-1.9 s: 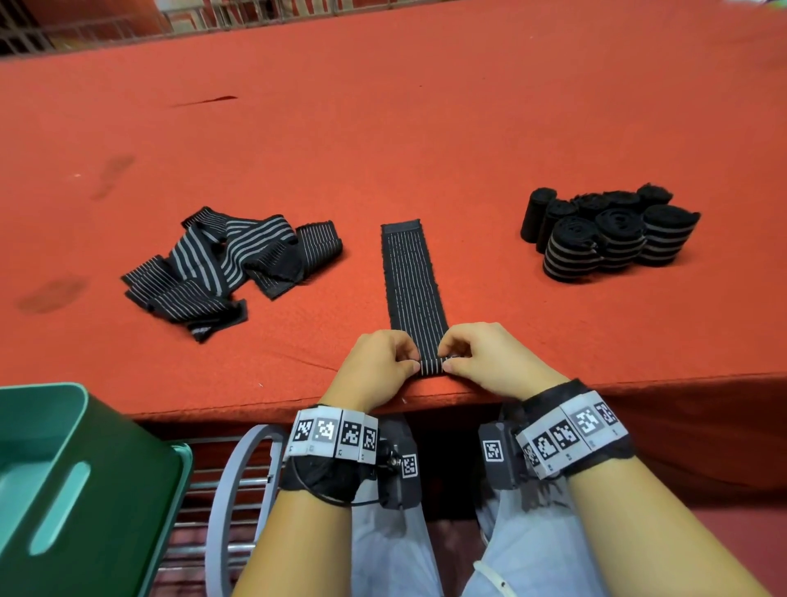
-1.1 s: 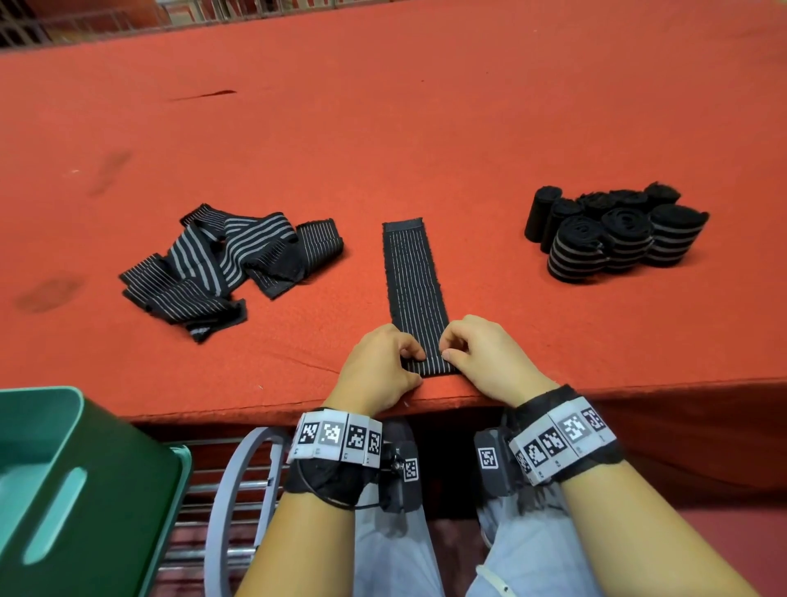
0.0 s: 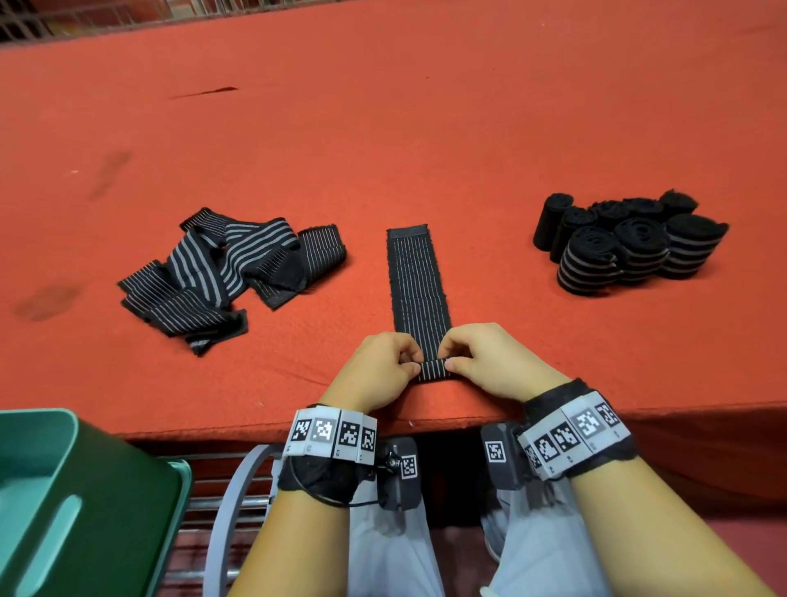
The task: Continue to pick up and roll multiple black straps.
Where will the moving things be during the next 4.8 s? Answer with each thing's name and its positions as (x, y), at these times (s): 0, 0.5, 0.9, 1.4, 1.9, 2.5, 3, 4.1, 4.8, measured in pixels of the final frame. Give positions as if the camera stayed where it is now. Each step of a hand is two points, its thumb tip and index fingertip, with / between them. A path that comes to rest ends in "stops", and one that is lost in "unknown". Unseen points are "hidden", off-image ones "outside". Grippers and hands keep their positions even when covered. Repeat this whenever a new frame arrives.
black pinstriped strap: (418, 303) (417, 300) (418, 297) (416, 294) (416, 290) (414, 291) (422, 327) (419, 314) (420, 312)
left hand: (417, 364)/(421, 364) (425, 380)/(426, 359) (421, 361)/(423, 350) (417, 349)/(413, 345) (415, 357)/(418, 336) (414, 354)/(420, 342) (421, 386)/(423, 377) (419, 366)/(422, 350) (413, 365)/(422, 348)
right hand: (444, 365)/(440, 361) (441, 351)/(441, 353) (439, 361)/(433, 349) (441, 349)/(440, 340) (439, 335)/(440, 332) (443, 363)/(431, 337) (450, 395)/(440, 374) (446, 372)/(444, 352) (450, 371)/(440, 349)

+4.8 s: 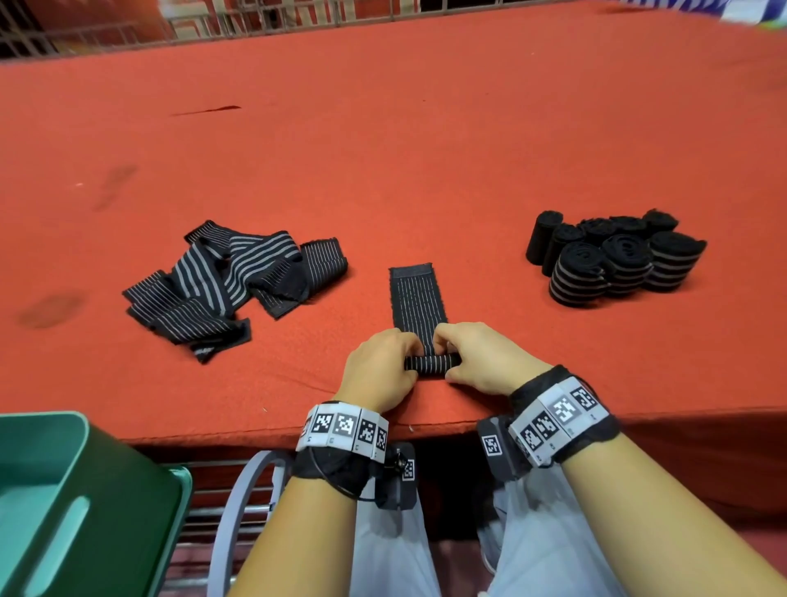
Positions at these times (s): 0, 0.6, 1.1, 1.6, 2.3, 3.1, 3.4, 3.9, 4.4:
black pinstriped strap: (419, 320) (425, 334) (423, 329) (422, 324) (420, 322) (424, 342) stops
left hand: (412, 371)/(421, 355) (422, 375)/(425, 368) (416, 353)/(420, 352) (422, 360)/(421, 341) (419, 364)/(422, 342) (427, 379)/(429, 354) (421, 371)/(424, 348) (415, 351)/(421, 340) (417, 367)/(422, 341)
right hand: (448, 378)/(439, 356) (449, 379)/(442, 365) (444, 376)/(439, 353) (441, 351)/(436, 339) (437, 366)/(426, 342) (439, 360)/(431, 353) (436, 347)/(436, 347) (434, 354)/(431, 346) (438, 366)/(428, 341)

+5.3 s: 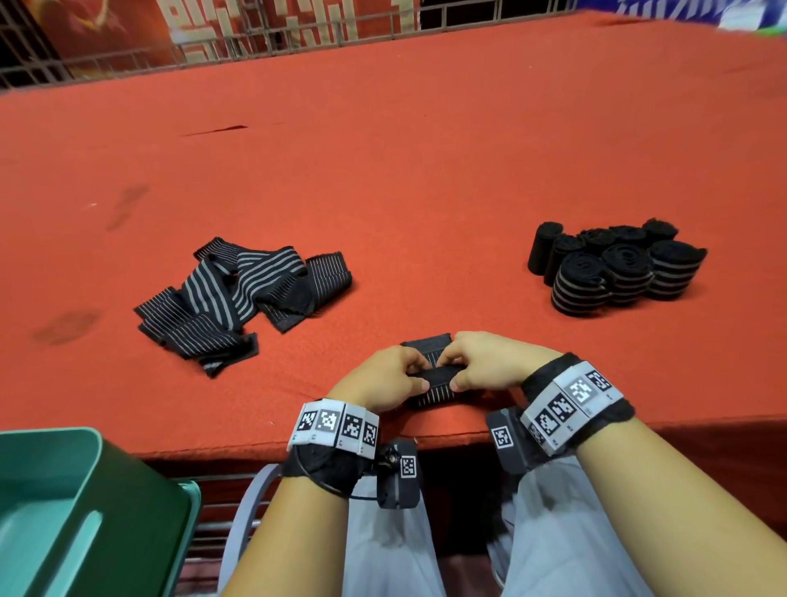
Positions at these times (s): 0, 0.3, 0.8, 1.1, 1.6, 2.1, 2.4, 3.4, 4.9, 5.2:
black pinstriped strap: (437, 379) (436, 374) (434, 365) (434, 358) (429, 349) (430, 342) (429, 342) (462, 292) (573, 220) (573, 222)
left hand: (426, 381)/(431, 370) (432, 393)/(429, 363) (425, 368)/(426, 349) (427, 376)/(427, 344) (419, 349)/(421, 336) (412, 330)/(416, 331) (412, 331)/(416, 335) (453, 311)/(449, 291) (546, 232)/(547, 224) (547, 233)/(546, 224)
right hand: (450, 386)/(435, 370) (448, 369)/(440, 358) (442, 373)/(434, 352) (439, 357)/(432, 341) (437, 353)/(430, 336) (436, 331)/(426, 332) (437, 330)/(429, 333) (469, 286)/(460, 255) (576, 228)/(560, 222) (572, 222)/(551, 221)

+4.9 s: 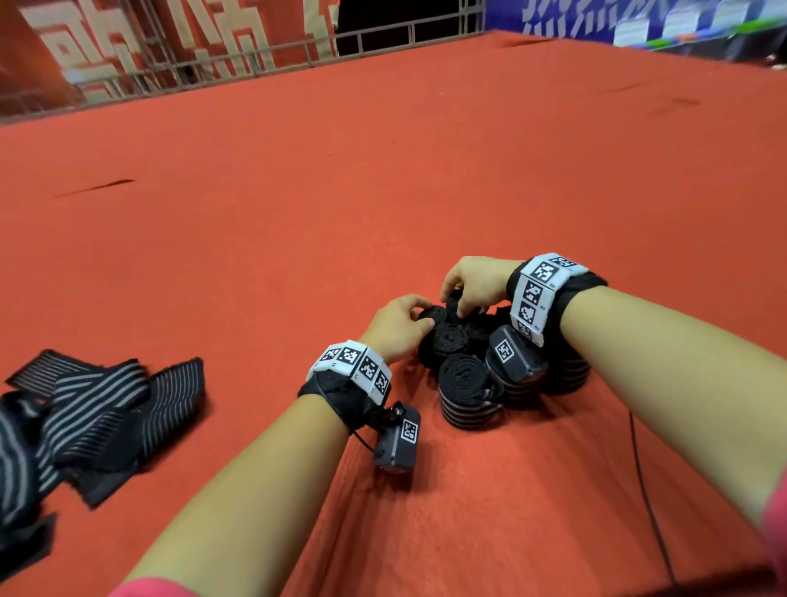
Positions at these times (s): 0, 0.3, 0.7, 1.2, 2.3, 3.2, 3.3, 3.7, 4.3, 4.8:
black pinstriped strap: (156, 415) (156, 415) (156, 415) (156, 415) (163, 418) (149, 383) (134, 372) (148, 397) (162, 487) (225, 542)
left hand: (430, 320)/(433, 306) (431, 322)/(432, 306) (414, 321)/(408, 302) (245, 376)/(250, 356) (110, 434)/(115, 418) (104, 426)/(112, 435) (82, 424)/(101, 424) (38, 456)/(47, 441) outside (62, 550)/(53, 542)
right hand: (462, 314)/(446, 305) (457, 308)/(437, 303) (442, 295)/(430, 265) (260, 349)/(258, 316) (174, 409)/(192, 391) (176, 351)/(193, 361) (180, 342)/(198, 351) (239, 353)/(237, 339) (347, 394)/(335, 391) (411, 436)/(378, 459)

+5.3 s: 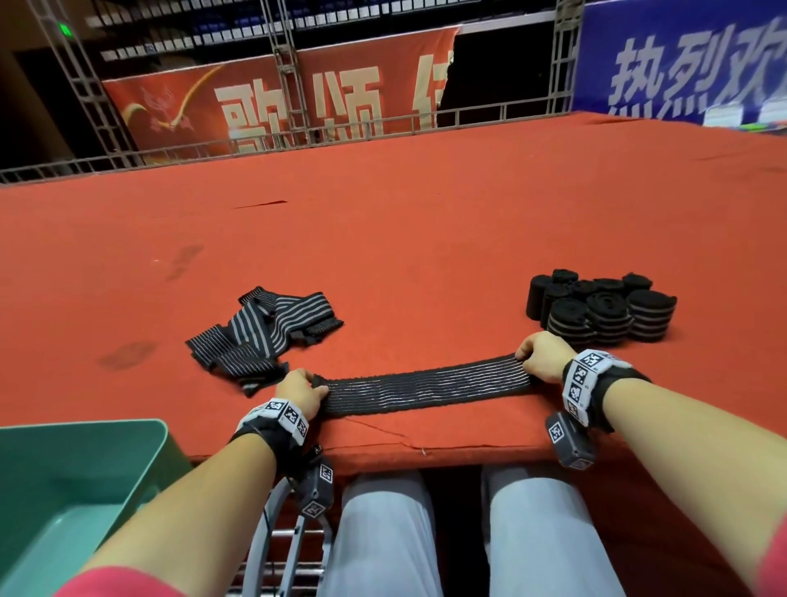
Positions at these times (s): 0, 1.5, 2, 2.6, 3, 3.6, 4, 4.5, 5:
black pinstriped strap: (259, 298) (259, 298) (259, 298) (304, 313) (347, 313) (374, 325) (382, 335) (376, 328) (378, 314)
black strap with wide gray stripes: (277, 320) (277, 320) (274, 305) (281, 305) (267, 306) (261, 314) stops
left hand: (324, 387)/(316, 388) (286, 324)/(288, 318) (301, 336)/(301, 315) (287, 318)/(288, 314) (277, 324)/(277, 314) (340, 309)/(347, 297) (371, 323)/(374, 312) (330, 307)/(340, 299) (318, 327)/(319, 312)
right hand: (530, 364)/(517, 363) (363, 321)/(357, 315) (308, 340)/(322, 324) (336, 313)/(342, 311) (383, 294)/(390, 297) (416, 305)/(408, 302) (396, 322)/(382, 326) (413, 311)/(403, 315) (449, 278)/(440, 283)

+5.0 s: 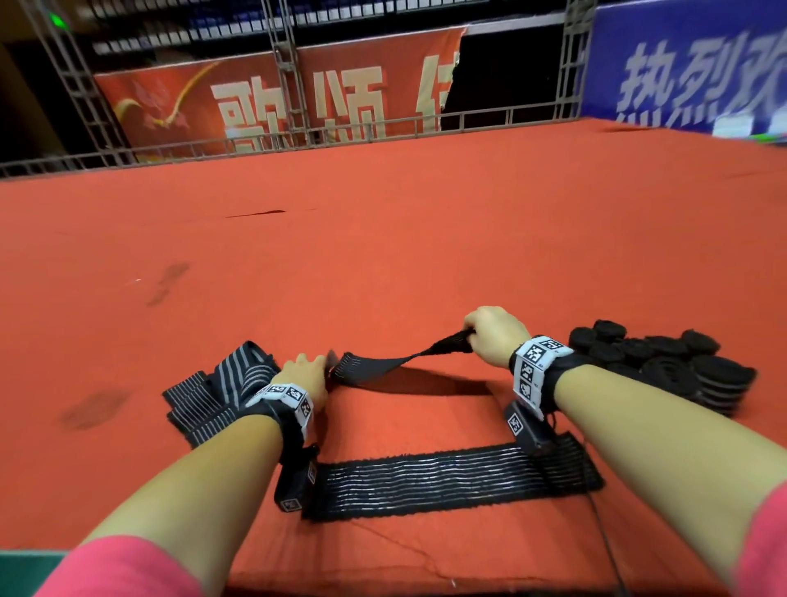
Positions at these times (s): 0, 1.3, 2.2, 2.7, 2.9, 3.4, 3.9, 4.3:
black pinstriped strap: (387, 363) (435, 377) (448, 402) (480, 435) (471, 434) (447, 403) (425, 381) (407, 359)
left hand: (318, 388)/(320, 367) (312, 407)/(310, 402) (324, 407)/(321, 400) (457, 342)/(453, 345) (482, 335)/(467, 346) (415, 332)/(432, 325) (343, 300)/(358, 287) (304, 312)/(312, 295)
right hand: (479, 337)/(467, 342) (527, 353)/(546, 352) (550, 346)/(547, 354) (488, 333)/(475, 336) (473, 343)/(450, 345) (440, 389)/(427, 367) (448, 418)/(447, 405) (488, 413)/(482, 398)

